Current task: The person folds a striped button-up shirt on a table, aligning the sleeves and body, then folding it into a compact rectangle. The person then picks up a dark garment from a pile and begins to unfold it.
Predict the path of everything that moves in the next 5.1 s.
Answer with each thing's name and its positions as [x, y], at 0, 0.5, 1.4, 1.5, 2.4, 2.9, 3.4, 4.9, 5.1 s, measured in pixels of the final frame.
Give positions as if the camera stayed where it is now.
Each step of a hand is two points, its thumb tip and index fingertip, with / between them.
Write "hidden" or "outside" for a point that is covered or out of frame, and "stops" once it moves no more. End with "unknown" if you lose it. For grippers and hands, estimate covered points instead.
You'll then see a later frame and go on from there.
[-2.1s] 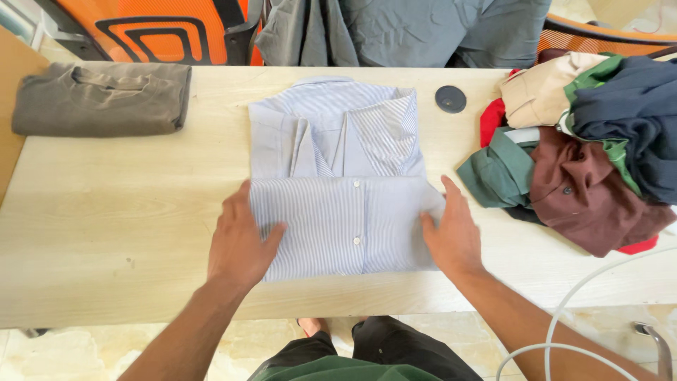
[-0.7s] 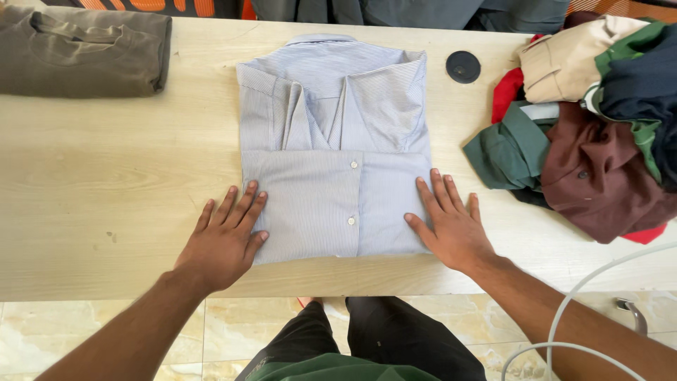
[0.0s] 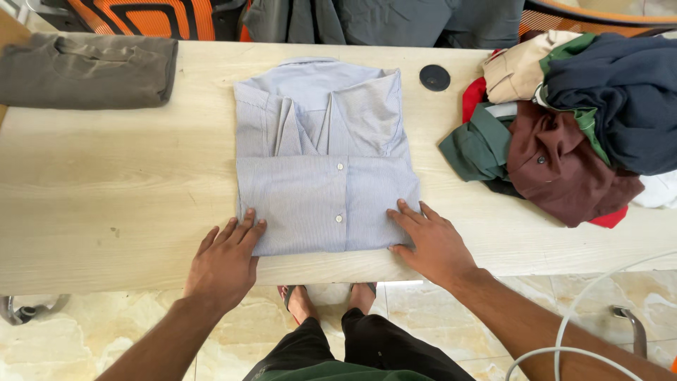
blue-and-white striped button-up shirt: [323, 161] [324, 172] [326, 129] [326, 129] [327, 134] [327, 136] [328, 144] [330, 165] [330, 158]
left hand: [252, 255]/[260, 221] [252, 260]/[259, 243] [230, 106]/[236, 126] [230, 100]/[238, 120] [277, 145]/[257, 149] [265, 137]/[259, 152] [280, 153]/[259, 159] [301, 189]/[302, 127] [315, 182]/[322, 134]
right hand: [393, 250]/[389, 211] [406, 245]/[403, 236] [407, 114]/[405, 119] [409, 103]/[406, 108] [394, 108]/[393, 116] [383, 132]/[396, 127] [385, 146]/[402, 154] [352, 175]/[371, 125] [330, 197]/[343, 141]

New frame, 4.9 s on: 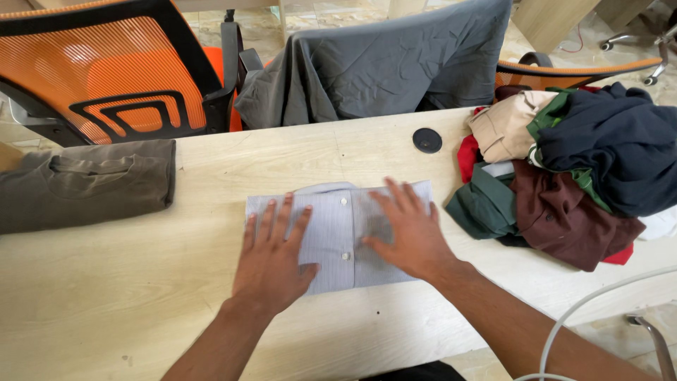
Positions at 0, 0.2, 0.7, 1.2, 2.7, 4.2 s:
blue-and-white striped button-up shirt: [341, 238] [339, 230] [335, 236] [333, 238] [333, 236] [358, 184]
left hand: [315, 268]/[307, 205] [328, 258]/[327, 208] [342, 243]/[323, 202] [340, 245]/[321, 205] [281, 237]/[277, 251] [297, 226]/[298, 244]
right hand: [364, 245]/[373, 192] [346, 272]/[348, 211] [347, 263]/[346, 205] [354, 253]/[350, 205] [397, 266]/[388, 230] [388, 173]/[371, 167]

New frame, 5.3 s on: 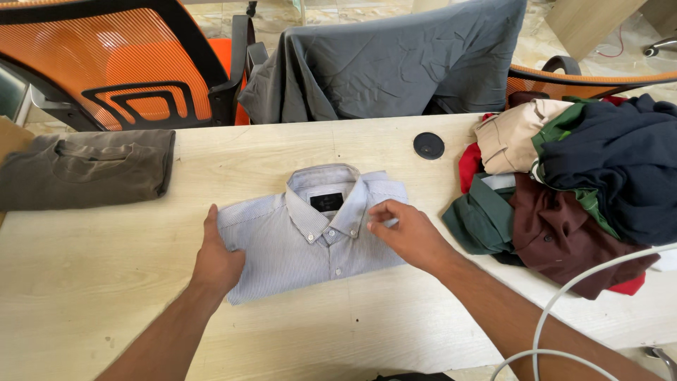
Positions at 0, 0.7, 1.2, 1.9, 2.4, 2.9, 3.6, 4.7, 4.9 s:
left hand: [239, 254]/[206, 208] [331, 253]/[306, 210] [319, 239]/[304, 225] [360, 198]/[345, 202] [348, 207]/[338, 205] [367, 205]/[352, 215] [364, 213]/[355, 235] [357, 243]/[339, 237] [351, 238]/[335, 243]
right hand: [369, 228]/[370, 218] [362, 259]/[375, 210] [366, 252]/[375, 212] [369, 242]/[372, 207] [372, 237]/[373, 199] [382, 249]/[385, 215] [384, 249]/[379, 208] [389, 236]/[383, 218] [389, 237]/[383, 219]

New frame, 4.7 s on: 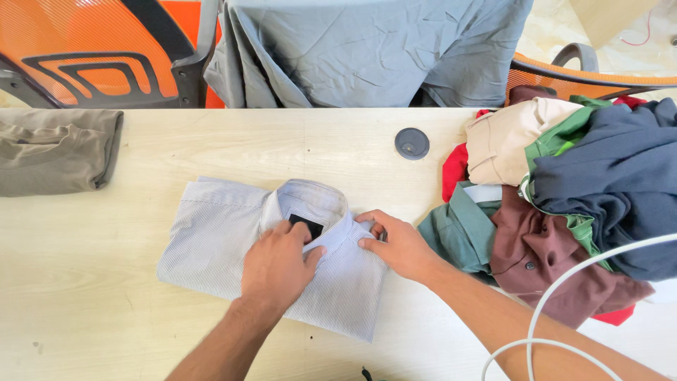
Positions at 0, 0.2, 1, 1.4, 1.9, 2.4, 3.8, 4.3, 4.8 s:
blue-and-white striped button-up shirt: [275, 254] [277, 257] [279, 255] [284, 258] [288, 253] [292, 252] [237, 252] [221, 262] [187, 262]
left hand: [322, 253]/[305, 244] [318, 247]/[301, 250] [302, 242]/[290, 212] [300, 234]/[288, 234] [303, 236]/[295, 248] [307, 253]/[303, 234] [145, 273]/[134, 258] [137, 300]/[134, 299] [97, 264]/[107, 261]
right hand: [361, 245]/[358, 223] [361, 246]/[358, 225] [337, 258]/[317, 232] [319, 277]/[315, 243] [316, 272]/[313, 244] [333, 263]/[330, 237] [297, 262]/[365, 253] [272, 264]/[319, 259] [238, 284]/[294, 258]

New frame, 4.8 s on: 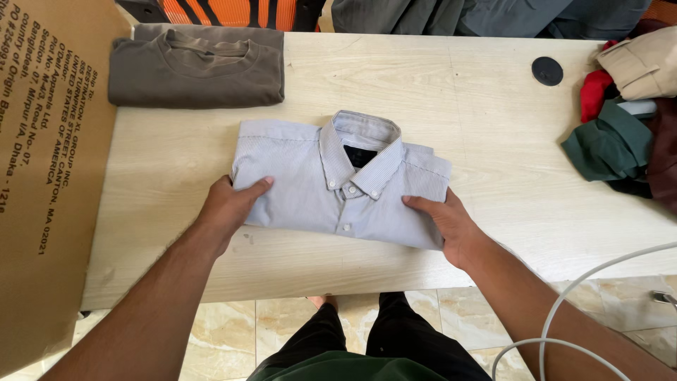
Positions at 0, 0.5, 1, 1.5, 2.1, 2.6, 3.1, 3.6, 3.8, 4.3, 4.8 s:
blue-and-white striped button-up shirt: [341, 183] [347, 188] [324, 178] [269, 179] [229, 159] [229, 165] [235, 166] [234, 168] [228, 165] stops
left hand: [270, 179]/[256, 183] [267, 200]/[260, 193] [233, 179]/[241, 181] [177, 179]/[179, 172] [130, 149]/[88, 119] [174, 171]/[109, 119] [182, 175]/[137, 140] [185, 173]/[146, 150] [203, 187]/[159, 158] [218, 200]/[168, 173] [218, 202]/[168, 174]
right hand: [402, 199]/[425, 186] [420, 191]/[423, 182] [412, 156]/[418, 166] [352, 169]/[350, 155] [307, 164]/[308, 148] [305, 167]/[310, 158] [311, 154]/[318, 149] [311, 163]/[326, 166] [310, 161]/[326, 166] [309, 169]/[326, 162] [309, 169]/[316, 151]

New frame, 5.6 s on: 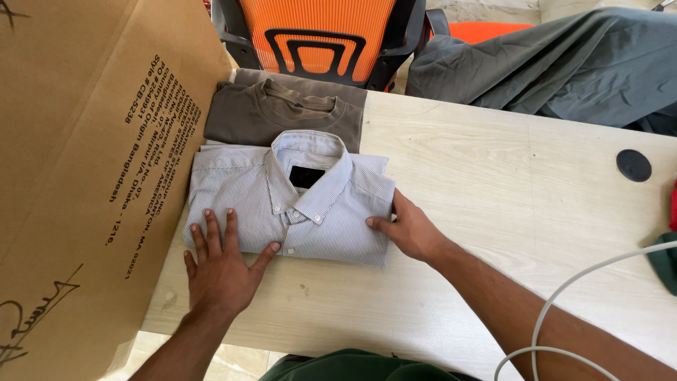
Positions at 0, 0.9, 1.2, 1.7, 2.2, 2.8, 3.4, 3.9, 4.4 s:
blue-and-white striped button-up shirt: [290, 202] [288, 201] [289, 200] [273, 199] [273, 199] [273, 199] [273, 199] hidden hidden
left hand: [276, 247]/[227, 210] [248, 243]/[207, 209] [247, 235]/[212, 195] [339, 239]/[319, 195] [413, 259]/[378, 223] [529, 297]/[507, 260] [644, 315]/[623, 286] outside outside
right hand: [366, 218]/[376, 192] [365, 220]/[376, 205] [365, 226]/[380, 207] [416, 250]/[416, 234] [529, 284]/[513, 273] [615, 305]/[596, 295] outside outside outside

